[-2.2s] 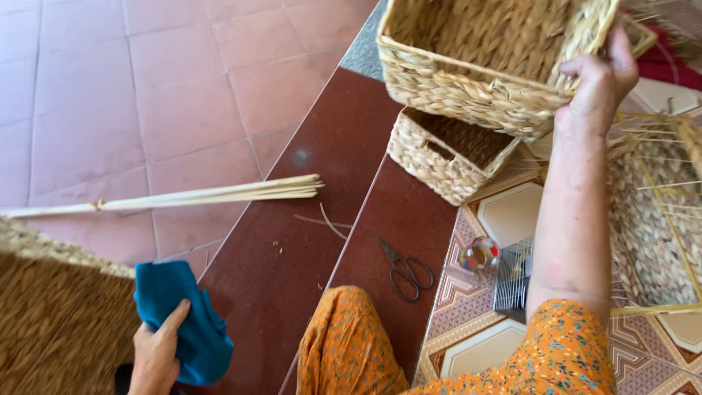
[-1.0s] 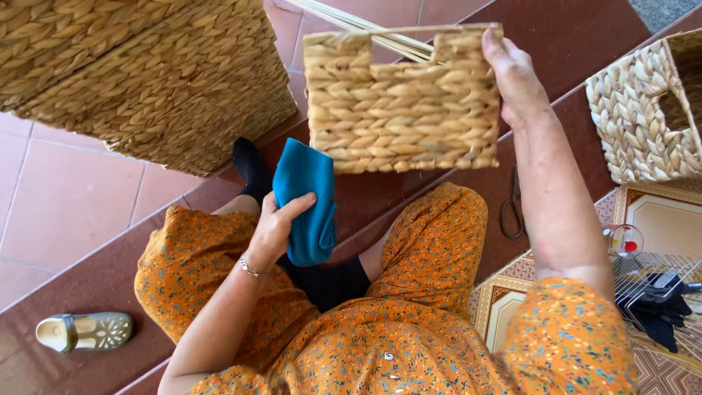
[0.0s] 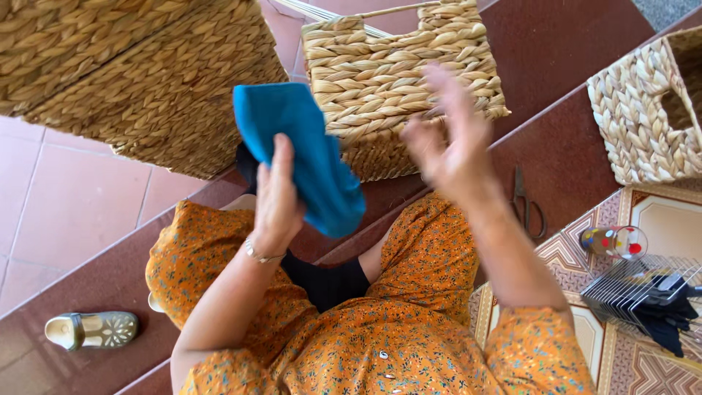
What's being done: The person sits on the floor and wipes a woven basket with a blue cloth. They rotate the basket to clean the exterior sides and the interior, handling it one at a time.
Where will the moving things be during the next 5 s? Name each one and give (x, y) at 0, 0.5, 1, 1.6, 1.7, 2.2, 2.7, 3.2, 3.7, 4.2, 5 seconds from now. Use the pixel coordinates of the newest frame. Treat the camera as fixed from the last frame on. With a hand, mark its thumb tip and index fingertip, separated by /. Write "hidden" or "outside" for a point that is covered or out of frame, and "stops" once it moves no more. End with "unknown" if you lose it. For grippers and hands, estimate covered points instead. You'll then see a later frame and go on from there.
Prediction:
small tan rectangular woven basket: (400, 90) (398, 99) (415, 95) (404, 104) (414, 90) (398, 104) (406, 95) (416, 100) (383, 105) (306, 139) (309, 153)
blue cloth: (298, 154) (491, 79) (380, 133) (442, 82) (379, 97) (472, 58) (462, 72) (388, 141) (494, 106) (367, 141) (353, 135)
left hand: (284, 139)/(308, 135) (362, 128)/(323, 78) (382, 170)/(357, 127) (388, 176)/(352, 127) (385, 177)/(350, 130) (392, 175)/(358, 126) (386, 179)/(352, 131) (370, 169)/(352, 121) (337, 190)/(309, 143) (225, 181)/(187, 139) (234, 220)/(202, 172)
right hand: (404, 129)/(437, 67) (468, 102)/(493, 57) (378, 164)/(362, 147) (417, 101)/(412, 87) (367, 128)/(356, 111) (463, 50)/(463, 33) (466, 89)/(447, 73) (385, 165)/(370, 145) (498, 98)/(500, 74) (375, 150)/(367, 133) (358, 162)/(348, 142)

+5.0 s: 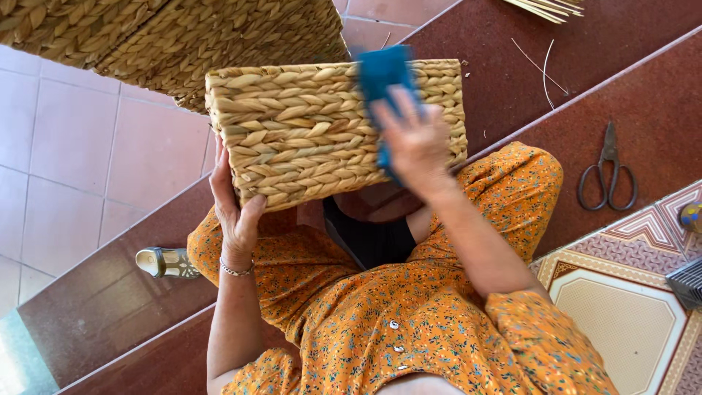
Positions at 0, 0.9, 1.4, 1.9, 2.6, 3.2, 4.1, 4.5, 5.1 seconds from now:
small tan rectangular woven basket: (335, 132) (326, 146) (354, 144) (321, 144) (342, 125) (363, 105) (373, 91) (361, 98) (383, 94)
blue cloth: (389, 101) (439, 110) (264, 161) (463, 128) (457, 119) (383, 113) (496, 95) (459, 33) (325, 87)
left hand: (260, 198)/(228, 148) (267, 199)/(222, 151) (266, 199)/(246, 166) (283, 203)/(230, 171) (299, 178)/(264, 155) (296, 154)/(259, 136) (286, 146)/(260, 124) (290, 148)/(262, 125) (291, 151)/(269, 128)
right hand: (394, 131)/(384, 109) (421, 130)/(425, 104) (285, 204)/(256, 188) (449, 131)/(458, 107) (449, 136)/(452, 115) (396, 142)/(384, 126) (480, 110)/(478, 87) (445, 66)/(470, 15) (351, 98)/(332, 87)

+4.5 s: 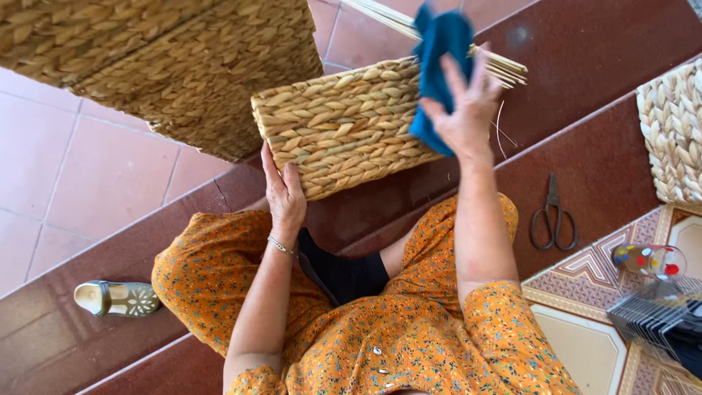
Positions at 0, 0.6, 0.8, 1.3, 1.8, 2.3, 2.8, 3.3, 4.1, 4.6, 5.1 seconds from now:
small tan rectangular woven basket: (356, 123) (375, 122) (367, 126) (374, 110) (367, 114) (370, 117) (375, 157) (373, 157) (373, 158) (368, 155) (337, 137)
blue cloth: (442, 77) (326, 109) (481, 84) (309, 146) (414, 103) (459, 118) (399, 118) (451, 117) (425, 132) (495, 135) (400, 169)
left hand: (287, 162)/(263, 139) (287, 166)/(268, 144) (288, 160)/(264, 138) (283, 156)/(273, 137) (288, 154)/(260, 133) (294, 167)/(268, 145) (320, 219)/(270, 186) (328, 216)/(278, 190) (291, 199)/(270, 175) (297, 198)/(264, 165) (282, 187)/(253, 166)
right hand: (430, 103)/(451, 63) (348, 121)/(333, 110) (471, 97)/(479, 70) (331, 168)/(310, 150) (404, 132)/(408, 108) (455, 142)/(458, 117) (405, 145)/(399, 129) (465, 139)/(454, 120) (440, 159)/(431, 139) (502, 131)/(509, 113) (396, 191)/(394, 172)

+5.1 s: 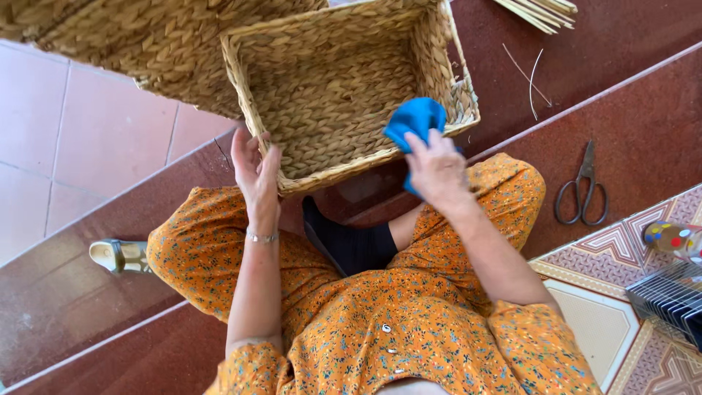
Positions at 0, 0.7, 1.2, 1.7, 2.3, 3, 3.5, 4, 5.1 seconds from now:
small tan rectangular woven basket: (346, 93) (362, 109) (374, 101) (375, 100) (379, 96) (358, 85) (360, 70) (369, 78) (366, 73)
blue cloth: (416, 132) (452, 148) (337, 171) (326, 5) (260, 34) (504, 101) (366, 157) (454, 145) (256, 87)
left hand: (284, 151)/(251, 126) (291, 147)/(290, 142) (297, 170)/(274, 140) (298, 176)/(296, 157) (298, 173)/(299, 160) (291, 158)/(291, 153) (270, 134)/(284, 133) (300, 149)/(299, 149) (281, 137)/(263, 115)
right hand: (410, 156)/(409, 135) (443, 144)/(443, 129) (339, 168)/(327, 152) (360, 27)/(341, 7) (306, 73)/(277, 43) (492, 105)/(499, 93) (342, 178)/(339, 168) (415, 150)/(422, 149) (275, 115)/(264, 84)

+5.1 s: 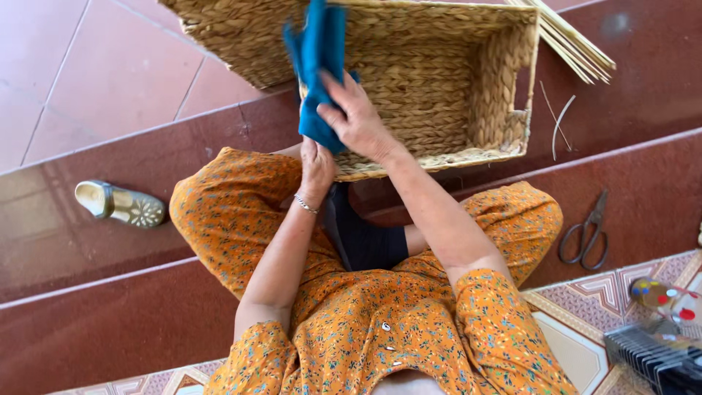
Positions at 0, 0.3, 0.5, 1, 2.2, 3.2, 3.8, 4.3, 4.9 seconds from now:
small tan rectangular woven basket: (417, 88) (406, 77) (403, 78) (412, 80) (405, 91) (404, 84) (474, 60) (473, 75) (469, 97)
blue cloth: (320, 75) (324, 123) (311, 75) (337, 138) (511, 135) (528, 118) (659, 69) (468, 122) (434, 140)
left hand: (322, 127)/(310, 103) (332, 143)/(322, 113) (362, 162)/(326, 110) (370, 180)/(333, 120) (339, 135)/(320, 105) (337, 122)/(319, 85) (362, 119)/(355, 104) (383, 95)/(402, 83) (402, 96)/(411, 68)
right hand: (330, 104)/(328, 74) (343, 142)/(330, 131) (324, 93)/(314, 77) (347, 167)/(331, 142) (496, 141)/(502, 125) (534, 109)/(548, 99) (638, 97)/(666, 71) (496, 127)/(492, 104) (416, 182)/(409, 148)

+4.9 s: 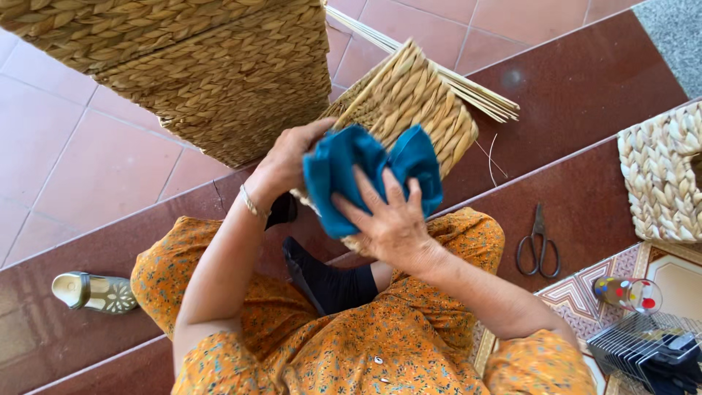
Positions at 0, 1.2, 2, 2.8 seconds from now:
small tan rectangular woven basket: (389, 137) (359, 142) (359, 136) (364, 127)
blue cloth: (367, 176) (385, 102) (342, 139) (318, 167)
left hand: (333, 144)/(337, 120) (296, 116)/(290, 132) (276, 100)/(287, 132) (264, 96)/(294, 129)
right hand: (360, 215)/(347, 186) (372, 133)/(376, 112) (351, 172)/(339, 154) (328, 191)/(321, 174)

